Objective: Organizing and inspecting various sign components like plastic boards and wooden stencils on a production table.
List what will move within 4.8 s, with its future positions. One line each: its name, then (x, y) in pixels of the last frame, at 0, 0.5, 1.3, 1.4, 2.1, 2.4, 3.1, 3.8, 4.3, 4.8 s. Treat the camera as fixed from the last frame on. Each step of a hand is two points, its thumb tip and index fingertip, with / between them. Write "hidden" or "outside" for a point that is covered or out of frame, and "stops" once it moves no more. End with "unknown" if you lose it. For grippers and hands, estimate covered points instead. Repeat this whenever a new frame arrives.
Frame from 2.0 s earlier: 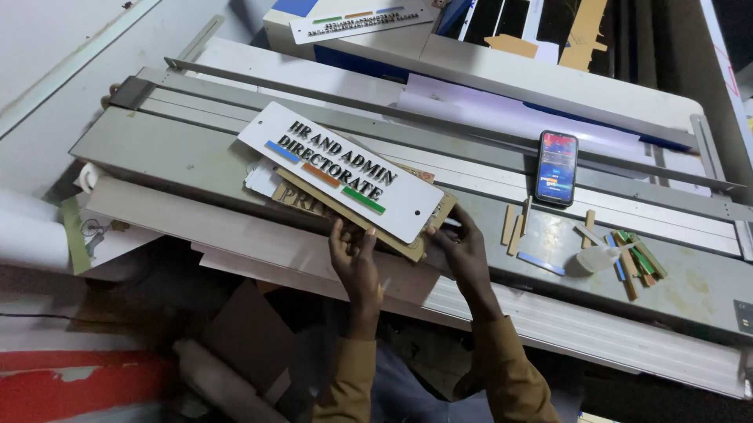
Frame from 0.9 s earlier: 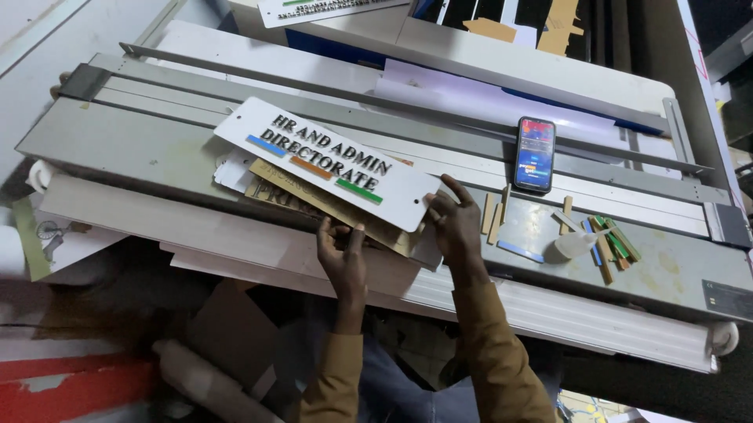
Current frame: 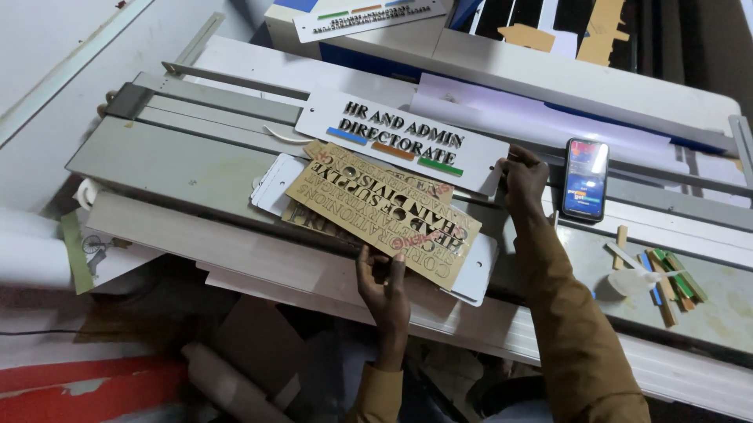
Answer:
brown Head of Supply Chain stencil: (384, 215) (379, 217) (421, 226) (421, 218) (432, 206) (488, 199) outside (738, 273) (744, 276) (744, 276)
left hand: (402, 256)/(369, 246) (406, 262)/(374, 250) (430, 274)/(400, 247) (436, 270)/(403, 244) (478, 277)/(420, 240) (523, 283)/(471, 230) (688, 334)/(664, 277) (591, 297)/(596, 285) (569, 301)/(572, 293) (419, 291)/(423, 284)
right hand: (499, 159)/(510, 146) (472, 224)/(481, 203) (530, 266)/(536, 245) (533, 274)/(538, 248) (512, 280)/(530, 255) (570, 294)/(577, 267) outside outside (636, 320)/(635, 317) (433, 284)/(441, 260)

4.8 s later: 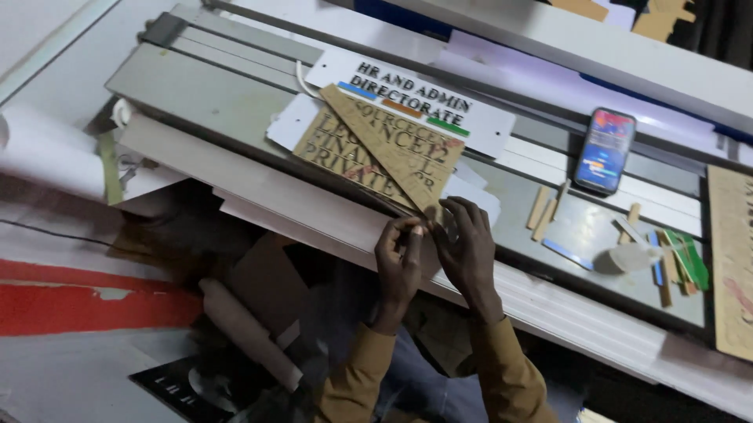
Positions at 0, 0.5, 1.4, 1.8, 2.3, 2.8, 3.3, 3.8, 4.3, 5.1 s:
long narrow brown stencil strip: (380, 153) (383, 152) (506, 138) outside outside outside stops
brown Finance Legal Private stencil: (379, 156) (379, 156) (379, 156) (379, 156) (379, 156) (379, 156) (383, 150) (381, 152) (457, 147) outside
left hand: (416, 229)/(421, 223) (420, 227)/(417, 213) (551, 238)/(557, 235) (619, 272)/(626, 263) (588, 256)/(593, 251) (507, 248)/(512, 243) (380, 197)/(363, 195) (381, 193)/(373, 192) (475, 208)/(471, 202) (642, 293)/(660, 298)
right hand: (431, 225)/(441, 202) (429, 219)/(446, 195) (535, 255)/(571, 224) outside (735, 337)/outside (633, 280)/(641, 275) (441, 179)/(468, 155) (439, 180)/(454, 159) (522, 225)/(547, 196) outside

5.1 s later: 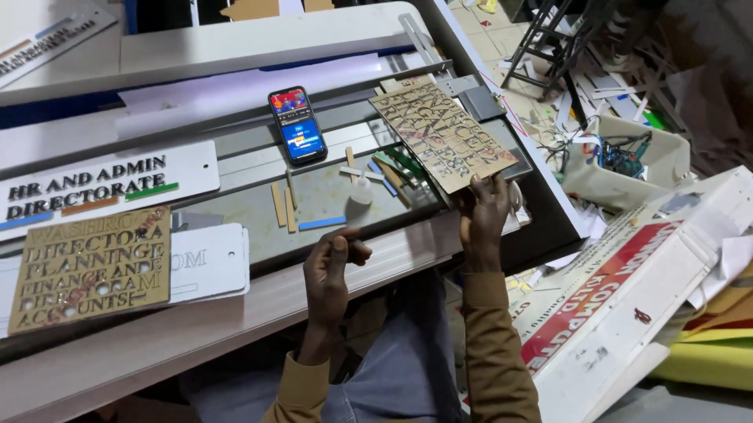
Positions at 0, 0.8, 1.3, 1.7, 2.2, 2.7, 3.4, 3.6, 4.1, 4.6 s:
brown Finance Legal Private stencil: (442, 135) (424, 133) (402, 136) stops
brown Director Planning Accounts stencil: (93, 268) (93, 268) (93, 268) (93, 268) (75, 272) (54, 297) (180, 211) (262, 174) (443, 129) (412, 134)
left hand: (335, 238)/(357, 227) (340, 229)/(338, 221) (253, 275)/(259, 268) (125, 315)/(123, 309) (124, 310)/(70, 330) (125, 332)/(75, 330) (227, 289)/(188, 255) (291, 265)/(258, 225) (371, 246)/(366, 213) (344, 257)/(340, 235)
right hand: (476, 176)/(490, 165) (449, 183)/(482, 171) (372, 208)/(381, 186) (164, 289)/(153, 268) (131, 242)/(152, 192) (93, 265)/(99, 228) (267, 245)/(297, 188) (339, 227)/(372, 176) (463, 181)/(504, 174) (437, 178)/(491, 172)

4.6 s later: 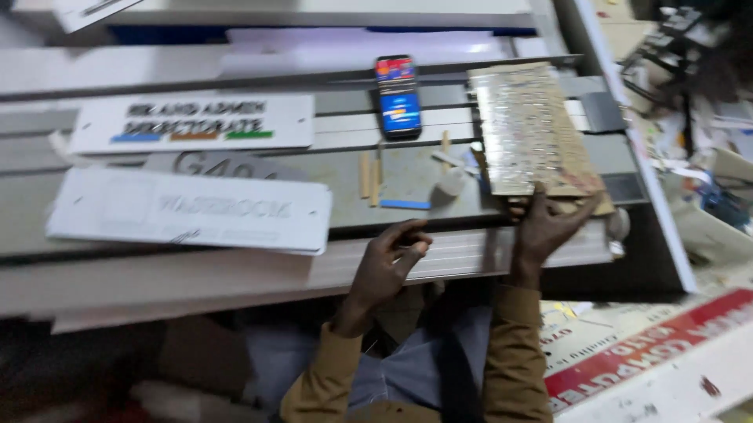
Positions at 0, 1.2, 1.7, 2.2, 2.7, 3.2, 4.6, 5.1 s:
white Washroom sign: (191, 209) (184, 214) (168, 240) (101, 293) (109, 291) (122, 279) (104, 298) (87, 321)
white Corporation Secretary sign: hidden hidden (167, 216) (164, 223) (125, 211) (134, 215) (74, 288) (50, 291)
white Pull sign: hidden hidden hidden hidden hidden hidden (156, 235) (180, 216)
left hand: (425, 246)/(424, 222) (225, 257)/(213, 249) (209, 261)/(197, 252) (144, 305)/(110, 300) (149, 309)/(133, 296) (168, 304)/(154, 291) (153, 295)/(137, 293) (125, 310)/(100, 303)
right hand: (534, 184)/(602, 192) (285, 259)/(275, 221) (280, 268)/(274, 233) (277, 262)/(261, 233) (261, 220)/(255, 211) (269, 225)/(261, 219) (204, 322)/(193, 285) (270, 256)/(249, 227)

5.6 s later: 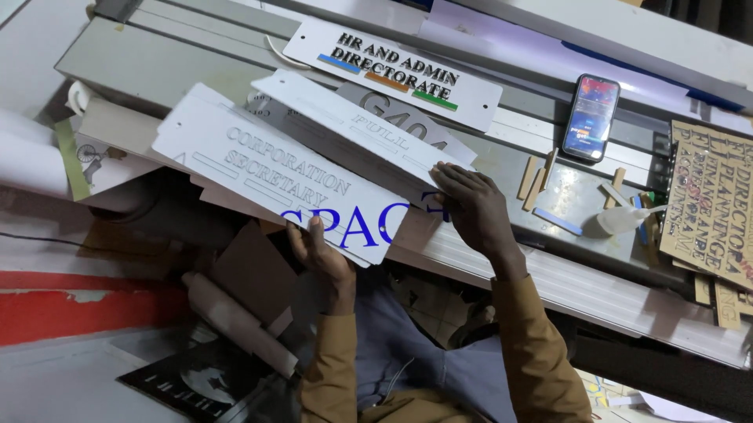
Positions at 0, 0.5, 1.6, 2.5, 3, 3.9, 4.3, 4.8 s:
white Corporation Secretary sign: (280, 173) (346, 157) (256, 108) stops
white Pull sign: (365, 132) (389, 86) (377, 98) (345, 167) (386, 185) (357, 181) (362, 178) (348, 181)
grey G404 plate: (405, 121) (405, 121) (405, 121) (405, 121) (405, 121) (398, 127) (414, 142) (426, 136)
small blue strip: (558, 221) (558, 221) (558, 221) (558, 221) (580, 221) (571, 217) stops
small tan strip: (534, 189) (534, 189) (534, 189) (534, 189) (545, 176) stops
left hand: (321, 222)/(296, 214) (380, 194)/(345, 189) (320, 160)/(278, 154) (370, 184)/(343, 179) (403, 197)/(373, 184) (371, 186)/(341, 171) (374, 182)/(337, 166) (358, 185)/(330, 167)
right hand: (432, 195)/(429, 171) (460, 182)/(460, 158) (453, 185)/(437, 168) (500, 230)/(513, 193) (513, 218)/(518, 194) (414, 187)/(435, 139) (443, 201)/(450, 158) (453, 200)/(461, 164)

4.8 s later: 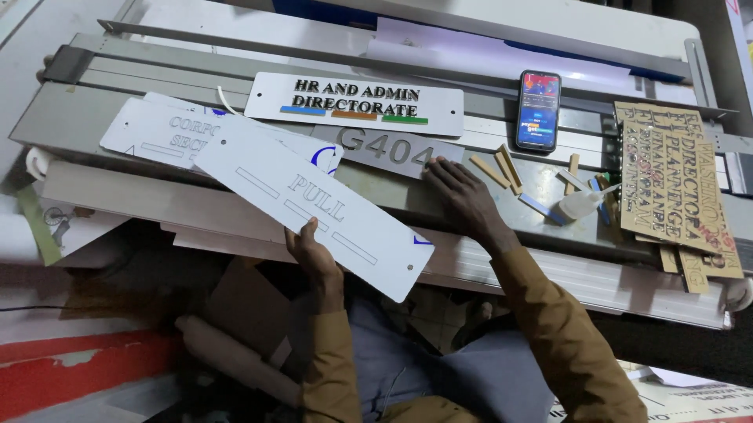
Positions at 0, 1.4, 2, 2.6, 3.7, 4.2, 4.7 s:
white Pull sign: (313, 207) (321, 270) (285, 253) (239, 270) (188, 239) (203, 253) (276, 228)
grey G404 plate: (387, 150) (392, 237) (387, 229) (311, 237) (223, 185) (239, 188) hidden
left hand: (322, 210)/(294, 196) (326, 268)/(311, 273) (287, 243)/(258, 246) (248, 263)/(216, 262) (184, 220)/(154, 228) (211, 240)/(209, 242) (296, 240)/(270, 239)
right hand: (423, 208)/(424, 173) (475, 230)/(460, 229) (468, 228)/(452, 225) (392, 241)/(381, 235) (292, 201)/(279, 199) (300, 217)/(284, 212) (365, 276)/(376, 216)

